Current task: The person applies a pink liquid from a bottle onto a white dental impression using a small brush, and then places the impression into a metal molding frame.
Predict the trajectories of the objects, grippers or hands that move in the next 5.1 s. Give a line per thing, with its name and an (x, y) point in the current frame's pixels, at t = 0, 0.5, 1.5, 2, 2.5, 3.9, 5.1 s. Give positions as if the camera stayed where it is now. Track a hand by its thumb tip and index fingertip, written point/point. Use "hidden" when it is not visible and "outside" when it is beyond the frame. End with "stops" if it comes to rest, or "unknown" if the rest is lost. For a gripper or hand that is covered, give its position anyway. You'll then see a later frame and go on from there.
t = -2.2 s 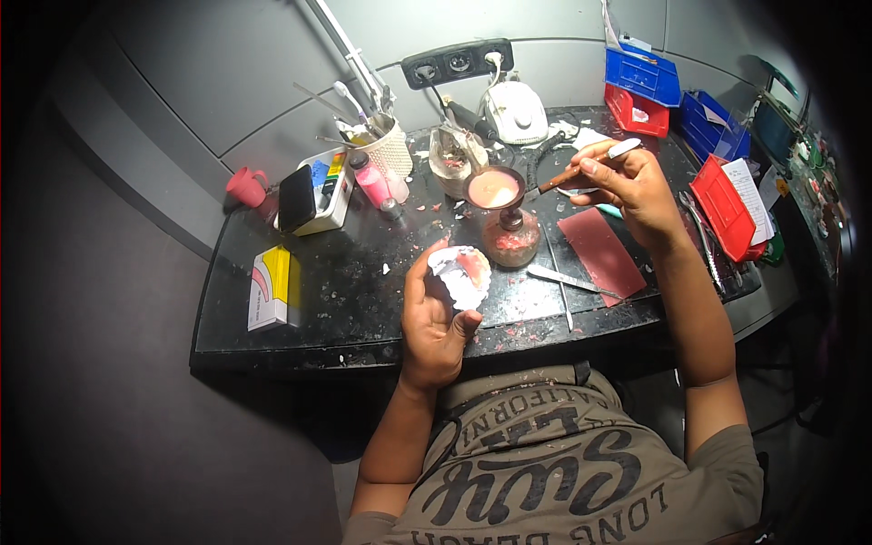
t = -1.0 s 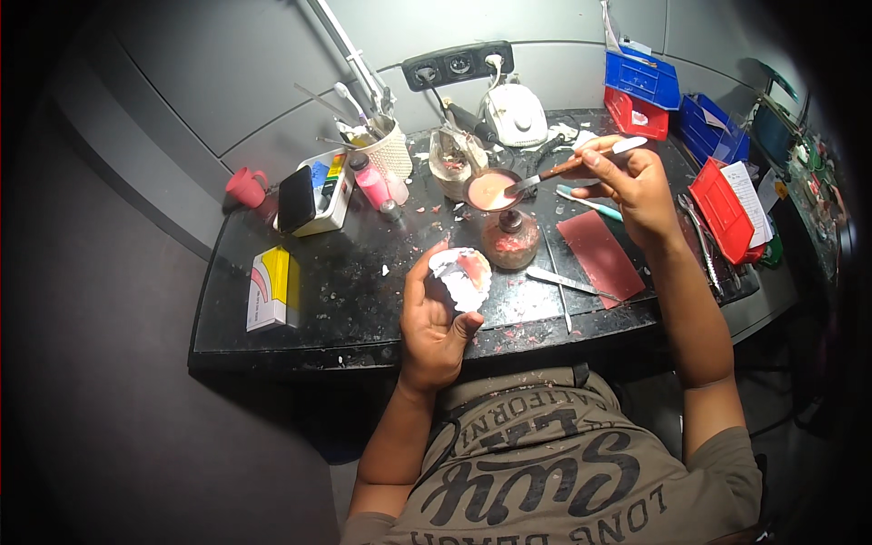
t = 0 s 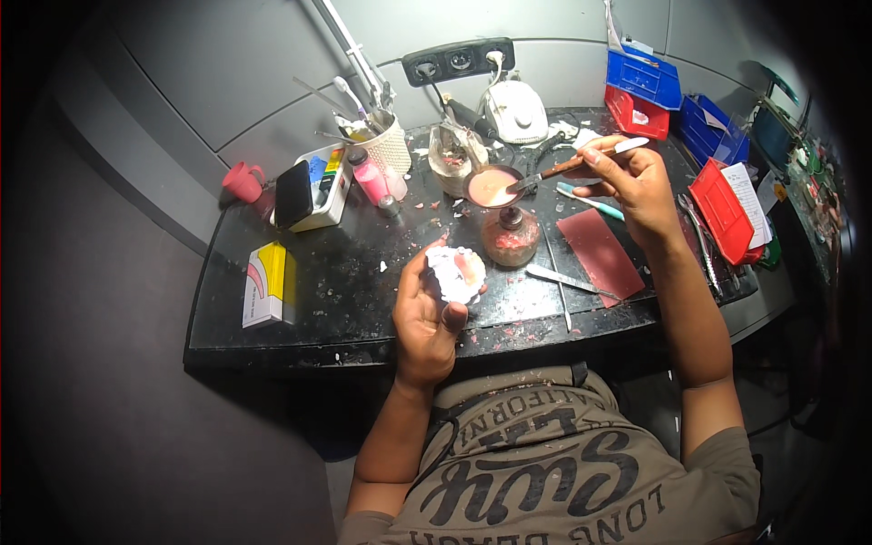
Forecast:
white dental cast with pink wax: (456, 274) (459, 275) (461, 280) (464, 283) (465, 280) (469, 282) (472, 292)
wooden-handled wax knife: (568, 166) (569, 166) (585, 184) (547, 259) (550, 269) (553, 259) (575, 171)
left hand: (460, 308)/(440, 238) (455, 309)/(443, 242) (439, 296)/(456, 252) (440, 298)/(456, 255) (448, 302)/(456, 252) (457, 307)/(458, 249) (458, 328)/(459, 255)

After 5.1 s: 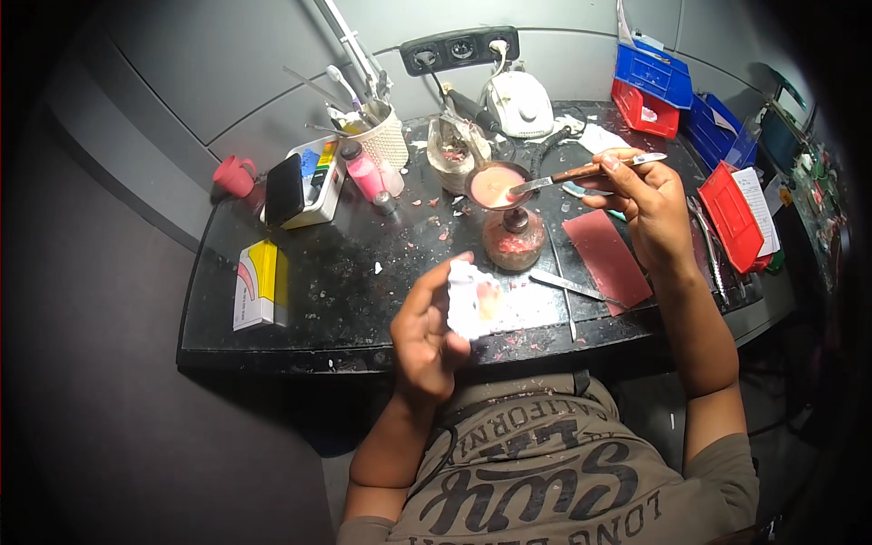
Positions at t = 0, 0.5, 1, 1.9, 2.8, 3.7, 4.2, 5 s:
white dental cast with pink wax: (474, 300) (475, 286) (476, 285) (477, 285) (470, 283) (487, 275) (493, 267) (494, 247)
wooden-handled wax knife: (586, 170) (595, 174) (583, 172) hidden (590, 174) (610, 172) (609, 166) (610, 138)
left hand: (459, 343)/(460, 257) (467, 306)/(464, 250) (470, 306)/(466, 252) (469, 305)/(466, 251) (468, 302)/(460, 250) (501, 294)/(477, 244) (507, 290)/(480, 237) (514, 258)/(460, 230)

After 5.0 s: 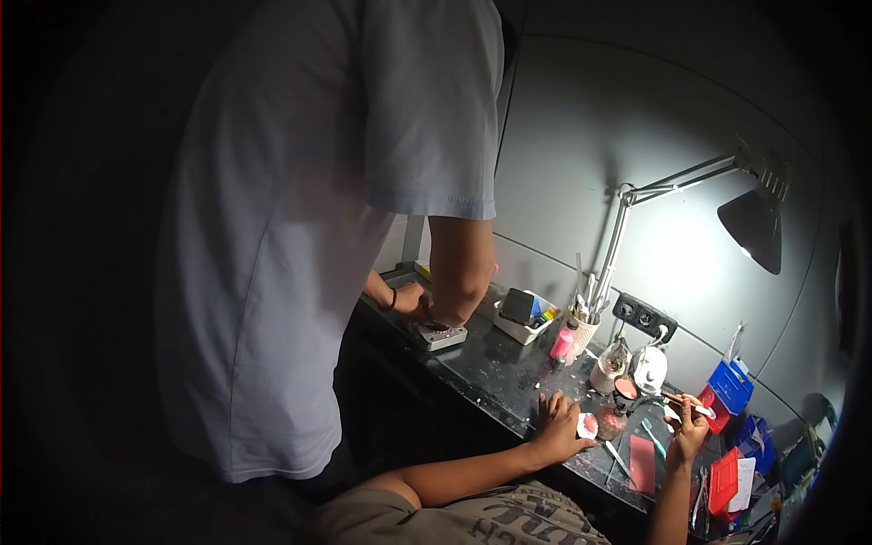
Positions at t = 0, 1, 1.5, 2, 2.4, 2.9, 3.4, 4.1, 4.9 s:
wooden-handled wax knife: (681, 401) (664, 392) (666, 404) (658, 462) (655, 453) (647, 436) stops
metal molding frame: (440, 332) (440, 332) (440, 332) (440, 332) (440, 332) (440, 332) (430, 332) (484, 377) (497, 391)
left hand: (591, 440)/(577, 407) (572, 418)/(560, 373) (519, 405)/(500, 369) (387, 456)/(367, 440) (370, 387)/(346, 375) (403, 312)/(394, 302) (417, 311)/(413, 307) (465, 368)/(459, 361) (503, 375)/(501, 366)
right hand: (687, 397)/(684, 392) (675, 388)/(666, 388) (690, 389)/(680, 401) (676, 441)/(676, 449) (577, 398)/(582, 396) (427, 337)/(446, 319) (440, 335)/(449, 333) (492, 368)/(488, 364) (511, 390)/(527, 394)

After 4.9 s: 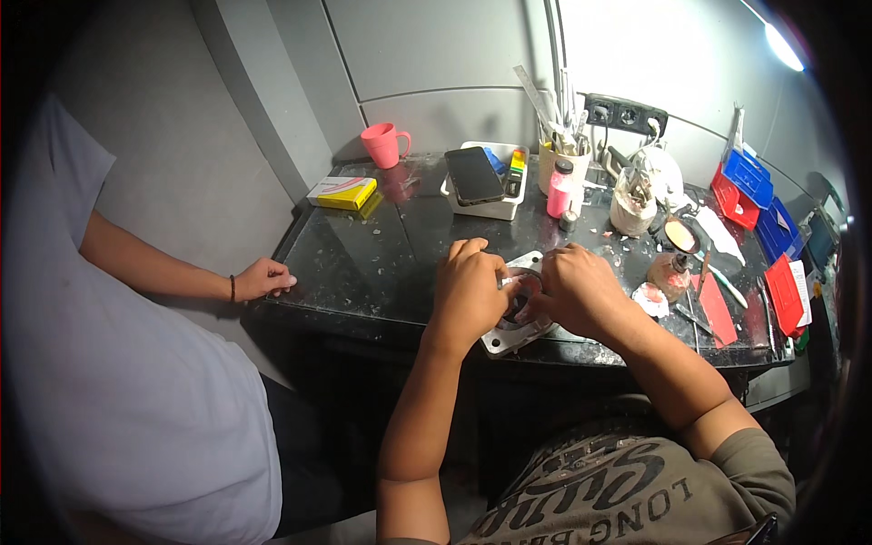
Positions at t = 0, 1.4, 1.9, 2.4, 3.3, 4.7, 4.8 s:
small partial denture model: hidden hidden (480, 261) (478, 273) hidden (499, 283) (499, 283)
left hand: (513, 280)/(502, 269) (510, 306)/(498, 291) (483, 256)/(478, 258) (487, 273)/(484, 263) (493, 283)/(496, 266) (498, 287)/(488, 285) (498, 287)/(488, 285)
right hand: (537, 299)/(558, 291) (540, 267)/(547, 259) (545, 263)/(547, 257) (544, 268)/(545, 262) stops

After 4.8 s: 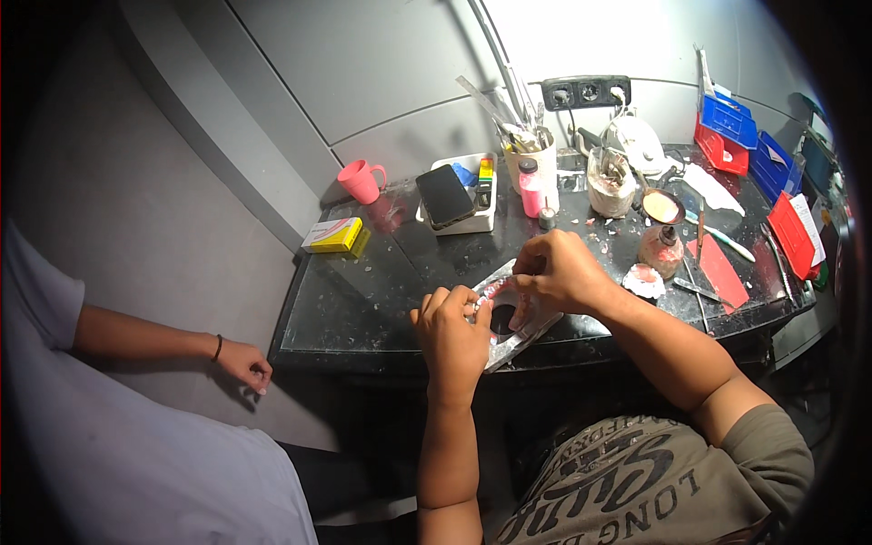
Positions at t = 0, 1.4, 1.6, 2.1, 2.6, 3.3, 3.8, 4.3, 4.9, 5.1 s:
small partial denture model: (486, 297) (492, 290) (497, 289) (503, 288) (497, 290) hidden hidden hidden hidden hidden
left hand: (487, 300)/(476, 301) (490, 298)/(479, 301) (500, 294)/(487, 300) (503, 296)/(498, 300) (500, 296)/(491, 291) (503, 298)/(493, 297) (498, 288)/(485, 289) (498, 289)/(491, 293) stops
right hand: (523, 277)/(524, 271) (521, 274)/(525, 270) (520, 275)/(524, 271) (518, 277)/(524, 268) (514, 273)/(518, 265) (505, 273)/(501, 271) (511, 272)/(503, 268) (514, 272)/(503, 266) (515, 271)/(509, 269) (515, 267)/(512, 261)

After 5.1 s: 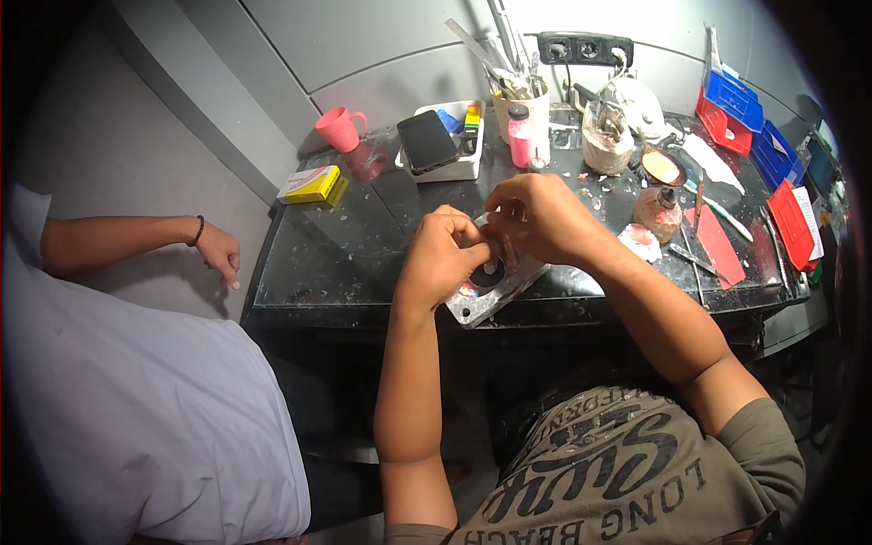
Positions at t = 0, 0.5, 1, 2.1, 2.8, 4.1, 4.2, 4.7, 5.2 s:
small partial denture model: hidden (494, 244) (492, 245) (487, 244) (475, 246) (477, 247) (477, 246) hidden hidden
left hand: (484, 251)/(477, 247) (494, 251)/(485, 245) (492, 251)/(486, 244) (482, 252)/(479, 248) (476, 254)/(472, 248) (472, 254)/(461, 261) (475, 254)/(465, 259) (477, 255)/(471, 248) (473, 253)/(463, 252)
right hand: (500, 218)/(498, 212) (494, 330)/(481, 296) (491, 320)/(493, 294) (503, 243)/(499, 226) (499, 235)/(503, 225) (501, 235)/(506, 224) (498, 237)/(505, 224) (496, 232)/(499, 222) (494, 231)/(496, 220)

